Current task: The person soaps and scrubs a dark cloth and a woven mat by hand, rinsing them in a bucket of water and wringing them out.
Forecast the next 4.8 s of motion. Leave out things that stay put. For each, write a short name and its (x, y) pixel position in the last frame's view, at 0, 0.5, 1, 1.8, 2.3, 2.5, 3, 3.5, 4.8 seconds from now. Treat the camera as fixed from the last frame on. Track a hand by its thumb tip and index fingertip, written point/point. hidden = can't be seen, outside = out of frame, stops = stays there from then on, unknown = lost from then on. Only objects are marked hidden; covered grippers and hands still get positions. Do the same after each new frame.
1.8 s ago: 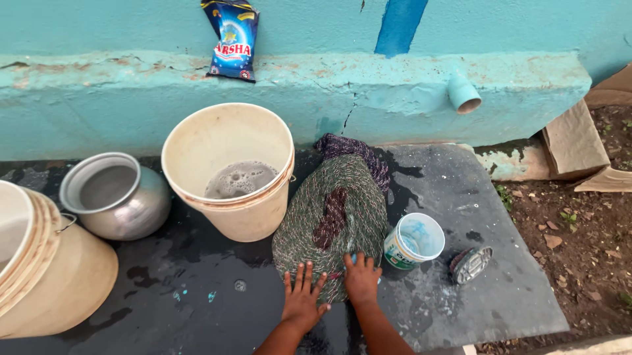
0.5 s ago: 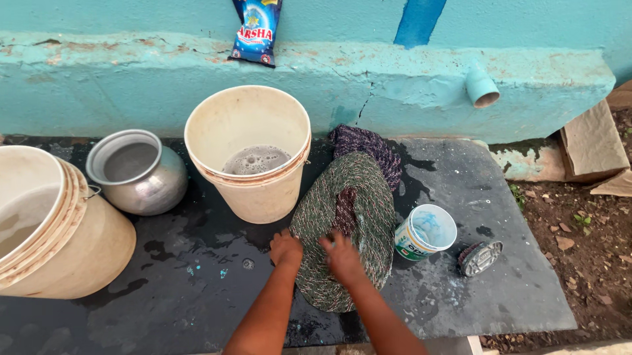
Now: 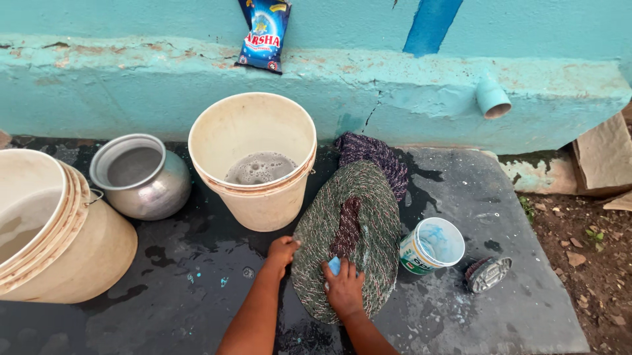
green oval woven mat with maroon center: (347, 233) (345, 229) (346, 232) (348, 224) (349, 223) (347, 224) (348, 226) (346, 227) (331, 257)
blue soap bar: (335, 266) (334, 263) (309, 284) (335, 226) (322, 214) (292, 238) (313, 266) (372, 269) (352, 272)
left hand: (300, 238)/(297, 239) (309, 276)/(306, 255) (295, 278)/(293, 257) (295, 269)/(287, 248) (290, 267)/(280, 249) (290, 267)/(279, 249) (290, 268)/(280, 250) (296, 268)/(290, 251) (325, 273)/(320, 256)
right hand: (326, 283)/(323, 259) (328, 278)/(325, 259) (309, 292)/(308, 275) (323, 234)/(324, 226) (311, 223)/(314, 213) (289, 247)/(283, 234) (309, 275)/(303, 261) (365, 278)/(363, 262) (343, 274)/(345, 272)

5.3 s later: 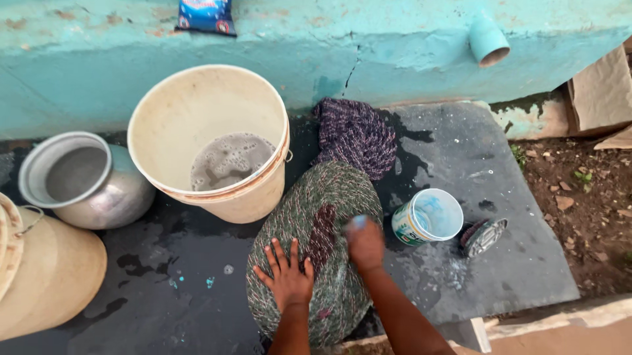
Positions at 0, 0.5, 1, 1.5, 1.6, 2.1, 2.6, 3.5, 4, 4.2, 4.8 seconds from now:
green oval woven mat with maroon center: (320, 244) (319, 242) (320, 240) (318, 243) (317, 247) (324, 246) (325, 245) (321, 260) (314, 266) (315, 263) (322, 263)
blue soap bar: (357, 224) (363, 203) (362, 195) (340, 195) (309, 209) (287, 215) (297, 204) (319, 244) (349, 248) (341, 243) (292, 237)
left hand: (307, 260)/(293, 240) (306, 259)/(293, 241) (304, 258)/(291, 238) (305, 256)/(291, 235) (303, 261)/(290, 241) (307, 262)/(293, 248) (304, 259)/(285, 238) (278, 245)/(266, 238) (242, 254)/(235, 256) (282, 253)/(261, 235) (307, 291)/(294, 268)
right hand: (350, 226)/(356, 220) (346, 212)/(351, 207) (354, 200)/(362, 192) (333, 201)/(334, 192) (311, 220)/(306, 211) (289, 229)/(277, 219) (303, 219)/(290, 205) (318, 258)/(309, 240) (342, 238)/(344, 225) (331, 238)/(333, 222) (289, 238)/(292, 225)

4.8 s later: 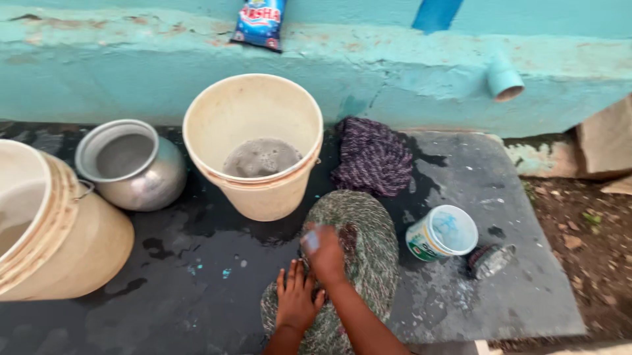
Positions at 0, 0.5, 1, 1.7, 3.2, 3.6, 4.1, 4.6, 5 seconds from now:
green oval woven mat with maroon center: (338, 268) (342, 268) (339, 265) (337, 269) (327, 272) (326, 269) (328, 268) (324, 272) (324, 273)
blue soap bar: (311, 242) (296, 236) (330, 199) (380, 280) (348, 224) (334, 212) (329, 216) (362, 227) (360, 256)
left hand: (322, 294)/(311, 271) (321, 292)/(309, 272) (315, 287)/(305, 267) (315, 286)/(305, 266) (341, 264)/(320, 238) (341, 262)/(321, 238) (341, 262)/(322, 238) (340, 261)/(323, 238) (334, 271)/(323, 247)
right hand: (308, 243)/(312, 231) (301, 248)/(291, 237) (329, 210)/(326, 198) (371, 291)/(372, 271) (342, 229)/(345, 225) (329, 219)/(332, 213) (327, 227)/(320, 214) (362, 237)/(364, 221) (360, 260)/(366, 243)

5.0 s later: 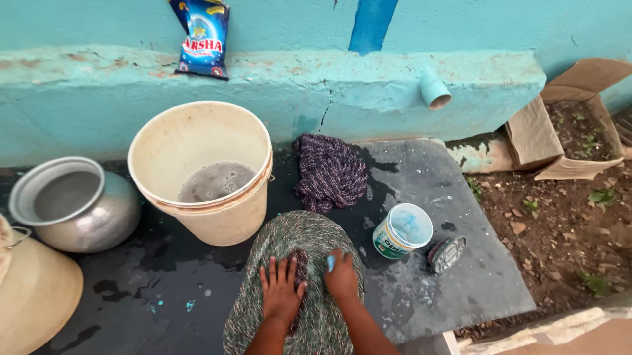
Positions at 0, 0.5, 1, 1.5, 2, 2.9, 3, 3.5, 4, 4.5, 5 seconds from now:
green oval woven mat with maroon center: (295, 286) (293, 300) (295, 294) (293, 307) (301, 304) (314, 231) stops
blue soap bar: (331, 263) (331, 251) (330, 279) (340, 284) (360, 272) (343, 308) (342, 313) hidden hidden hidden (347, 262)
left hand: (306, 282)/(292, 259) (307, 321)/(293, 300) (272, 255)/(288, 225) (291, 291)/(299, 266) (290, 264)/(280, 249) (261, 309)/(261, 310) (265, 302)/(261, 299) (274, 292)/(259, 267) (274, 292)/(256, 276) (258, 312)/(249, 299) (284, 289)/(283, 278)
right hand: (331, 267)/(335, 250) (333, 260)/(336, 244) (334, 284)/(335, 253) (336, 281)/(353, 240) (350, 260)/(354, 252) (349, 314)/(346, 300) (344, 315)/(343, 295) (337, 320)/(319, 295) (332, 313)/(321, 292) (330, 309)/(323, 297) (332, 251)/(331, 246)

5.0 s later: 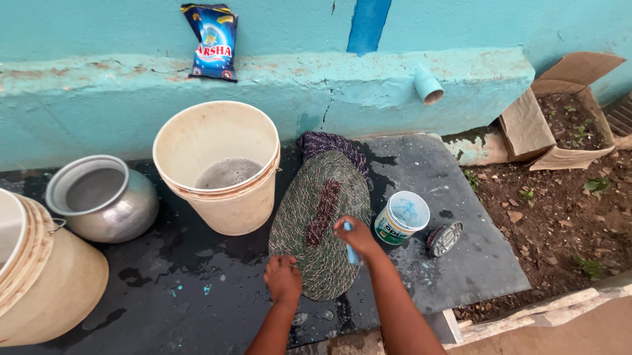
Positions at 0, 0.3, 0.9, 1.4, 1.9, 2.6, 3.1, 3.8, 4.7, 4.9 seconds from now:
blue soap bar: (351, 244) (329, 260) (320, 245) (346, 230) (327, 249) (322, 215) (302, 230) (293, 240) (308, 259) (312, 270)
left hand: (294, 270)/(293, 260) (303, 260)/(289, 247) (303, 260)/(289, 247) (301, 260)/(289, 247) (300, 260)/(289, 246) (300, 258)/(286, 242) (301, 257)/(287, 242) (295, 261)/(284, 244) (304, 263)/(311, 244) (306, 280)/(321, 267)
right hand: (337, 234)/(336, 229) (320, 255)/(319, 251) (318, 255)/(312, 237) (339, 233)/(347, 231) (321, 257)/(320, 246) (317, 223)/(314, 214) (300, 242)/(294, 231) (290, 248)/(293, 230) (319, 251)/(331, 237) (320, 250)/(331, 237)

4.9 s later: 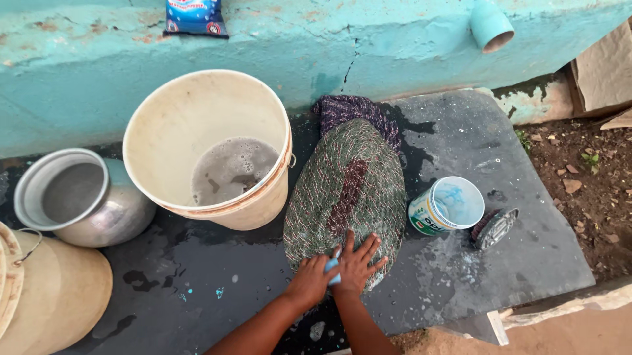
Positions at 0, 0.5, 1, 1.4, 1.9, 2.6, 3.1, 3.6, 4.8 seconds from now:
green oval woven mat with maroon center: (347, 199) (352, 195) (350, 199) (349, 203) (347, 204) (335, 248) (337, 255) (338, 248) (338, 248)
blue soap bar: (332, 270) (332, 196) (329, 207) (328, 226) (329, 200) (317, 256) (292, 255) (317, 236) (331, 226)
left hand: (325, 281)/(342, 267) (338, 216)/(341, 196) (328, 220)/(336, 203) (330, 237)/(332, 215) (328, 210)/(330, 195) (316, 271)/(322, 252) (299, 265)/(294, 238) (316, 250)/(325, 228) (325, 235)/(339, 219)
right hand: (341, 245)/(353, 229) (343, 246)/(357, 231) (341, 249)/(355, 232) (341, 250)/(354, 233) (333, 247)/(352, 232) (325, 307)/(337, 283) (323, 270)/(333, 247) (324, 268)/(337, 249) (327, 269)/(339, 250)

